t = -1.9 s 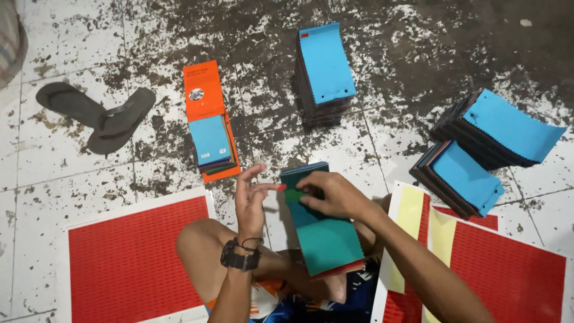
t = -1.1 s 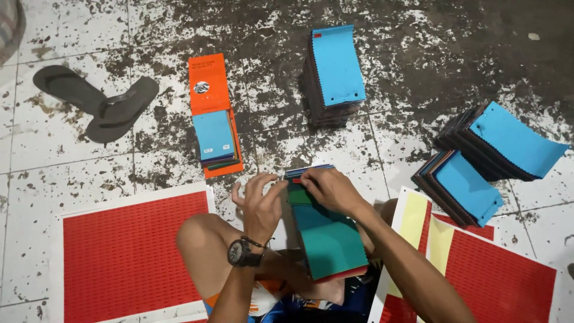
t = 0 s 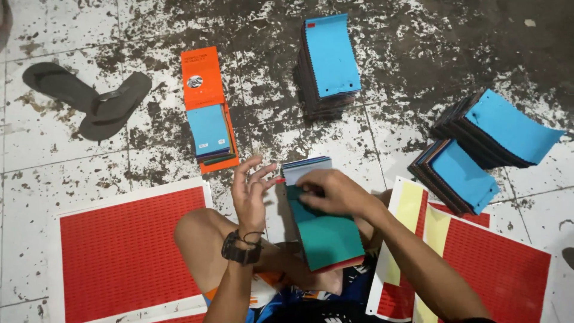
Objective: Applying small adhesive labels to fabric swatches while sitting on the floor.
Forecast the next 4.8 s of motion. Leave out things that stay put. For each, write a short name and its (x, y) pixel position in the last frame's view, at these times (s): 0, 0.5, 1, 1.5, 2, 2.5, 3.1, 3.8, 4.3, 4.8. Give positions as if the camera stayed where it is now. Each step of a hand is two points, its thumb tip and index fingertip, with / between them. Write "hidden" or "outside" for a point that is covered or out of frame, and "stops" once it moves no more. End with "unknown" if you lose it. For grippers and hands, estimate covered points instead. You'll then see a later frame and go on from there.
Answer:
partly peeled red label sheet with yellow backing: (401, 244) (401, 244) (401, 244) (401, 244) (401, 244) (401, 244) (401, 244) (423, 251) (410, 246) (407, 243)
small red label: (280, 180) (292, 182) hidden hidden hidden hidden hidden hidden hidden hidden
left hand: (260, 180)/(258, 158) (271, 182)/(271, 164) (277, 184)/(291, 180) (277, 186)/(287, 175) (278, 189)/(293, 185) (278, 194)/(288, 185) (293, 196)/(295, 181) (372, 265)/(371, 255) (412, 268)/(411, 243) (419, 262)/(411, 244)
right hand: (302, 200)/(300, 187) (300, 185)/(298, 186) (300, 180)/(301, 181) (310, 169)/(311, 169) (310, 204)/(308, 188) (313, 185)/(308, 174) (336, 275)/(334, 261) (431, 247)/(424, 240) (409, 241)/(422, 241) (410, 242)/(418, 242)

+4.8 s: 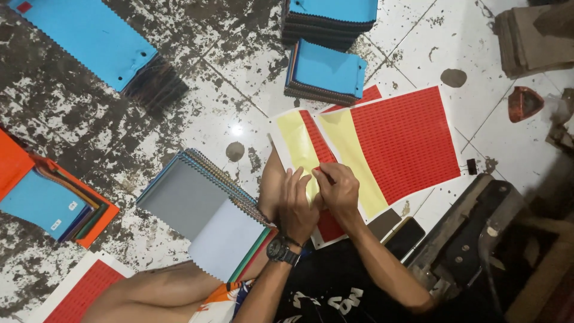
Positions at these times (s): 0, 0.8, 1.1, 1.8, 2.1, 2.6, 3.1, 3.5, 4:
left hand: (324, 189)/(312, 176) (325, 183)/(320, 180) (311, 188)/(314, 184) (336, 213)/(333, 214) (323, 193)/(312, 170) (318, 183)/(304, 163) (323, 190)/(305, 166) (335, 201)/(311, 174) (320, 186)/(302, 167)
right hand: (312, 172)/(319, 167) (337, 179)/(341, 173) (347, 181)/(350, 170) (344, 218)/(334, 210) (350, 179)/(341, 169) (315, 179)/(323, 176) (341, 182)/(340, 175) (337, 195)/(332, 170) (316, 185)/(326, 179)

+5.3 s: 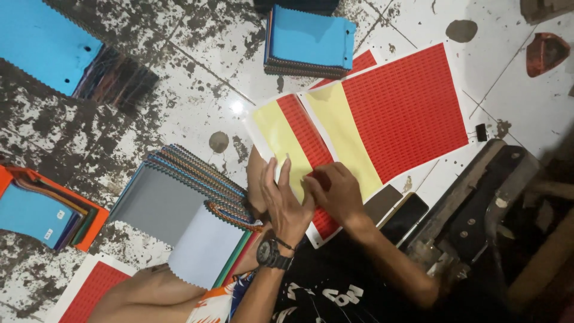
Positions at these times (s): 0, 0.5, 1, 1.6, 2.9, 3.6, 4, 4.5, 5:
multicolored fabric swatch stack with green and gray leaves: (183, 214) (183, 214) (183, 214) (183, 214) (183, 214) (183, 214) (187, 220) (184, 224) (182, 229)
small red label: hidden hidden hidden hidden (86, 269) (104, 231) (118, 220) (117, 215) hidden
small red label: hidden hidden hidden hidden (11, 267) (66, 231) (88, 217) (76, 217) hidden
left hand: (306, 183)/(287, 159) (307, 187)/(286, 160) (307, 186)/(289, 160) (307, 185)/(293, 163) (23, 308)/(87, 267) (86, 252)/(87, 233) (120, 225)/(88, 221) (116, 220)/(73, 220) (96, 257)/(65, 246)
right hand: (306, 180)/(314, 170) (308, 178)/(316, 171) (309, 177)/(316, 173) (313, 175)/(317, 173) (111, 255)/(110, 257) (106, 229)/(115, 227) (120, 217)/(131, 216) (125, 202)/(116, 200) (143, 238)/(135, 228)

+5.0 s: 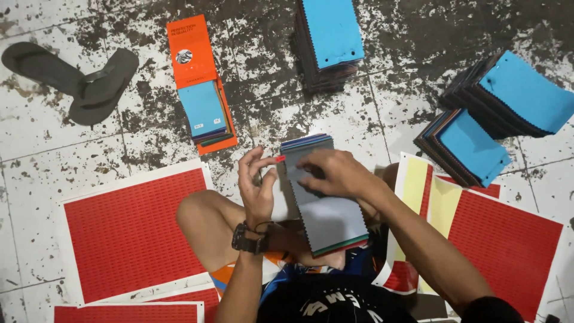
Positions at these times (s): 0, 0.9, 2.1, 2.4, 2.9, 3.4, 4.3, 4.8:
small red label: hidden hidden (263, 150) (266, 151) (287, 168) (290, 156) hidden hidden
left hand: (273, 169)/(259, 148) (284, 161)/(274, 145) (258, 166)/(249, 147) (257, 166)/(251, 149) (272, 168)/(271, 150) (279, 163)/(271, 144) (269, 157)/(258, 139) (258, 168)/(259, 145)
right hand: (302, 181)/(300, 171) (297, 161)/(297, 162) (302, 156)/(301, 157) (306, 159)/(305, 160) (296, 171)/(295, 168) (298, 159)/(298, 160) (298, 152)/(301, 152) (298, 168)/(296, 161)

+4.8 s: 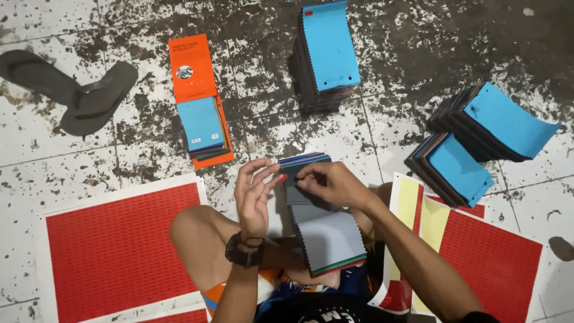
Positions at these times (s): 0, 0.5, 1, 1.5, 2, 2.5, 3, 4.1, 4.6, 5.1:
small red label: (282, 179) (291, 186) (294, 177) (293, 175) (292, 173) hidden hidden hidden hidden hidden
left hand: (263, 183)/(263, 161) (271, 181)/(276, 162) (276, 182)/(270, 168) (289, 179)/(277, 165) (288, 176)/(277, 162) (280, 181)/(289, 175) (274, 179)/(290, 177) (363, 284)/(353, 282) (400, 265)/(407, 248) (401, 264)/(404, 255)
right hand: (301, 184)/(299, 177) (300, 187)/(298, 186) (302, 178)/(301, 180) (298, 177)/(297, 178) (310, 171)/(307, 167) (317, 214)/(307, 195) (321, 190)/(316, 184) (401, 244)/(405, 228) (403, 254)/(412, 256) (402, 252)/(407, 255)

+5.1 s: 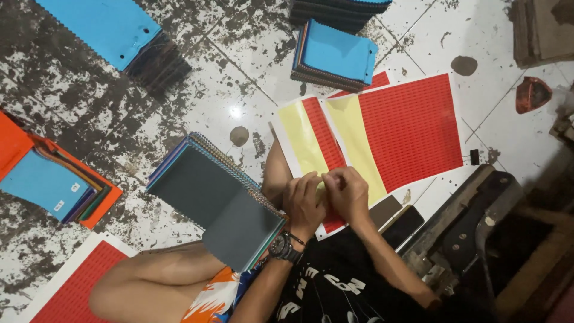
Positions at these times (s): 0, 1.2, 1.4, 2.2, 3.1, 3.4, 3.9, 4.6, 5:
small red label: hidden (337, 175) (340, 176) (315, 150) hidden hidden (297, 149) (312, 158) (308, 153)
small red label: hidden hidden hidden hidden hidden hidden (329, 162) (331, 170) (332, 174)
left hand: (326, 188)/(322, 180) (341, 181)/(336, 175) (344, 185)/(326, 156) (333, 177)/(312, 150) (346, 182)/(336, 164) (331, 171)/(326, 167) (337, 172)/(295, 151) (337, 180)/(312, 157) (328, 174)/(305, 150)
right hand: (322, 176)/(328, 175) (354, 162)/(348, 164) (358, 164)/(344, 178) (345, 176)/(345, 170) (345, 193)/(341, 175) (351, 186)/(349, 144) (333, 198)/(348, 159) (338, 184)/(346, 158) (344, 176)/(350, 163)

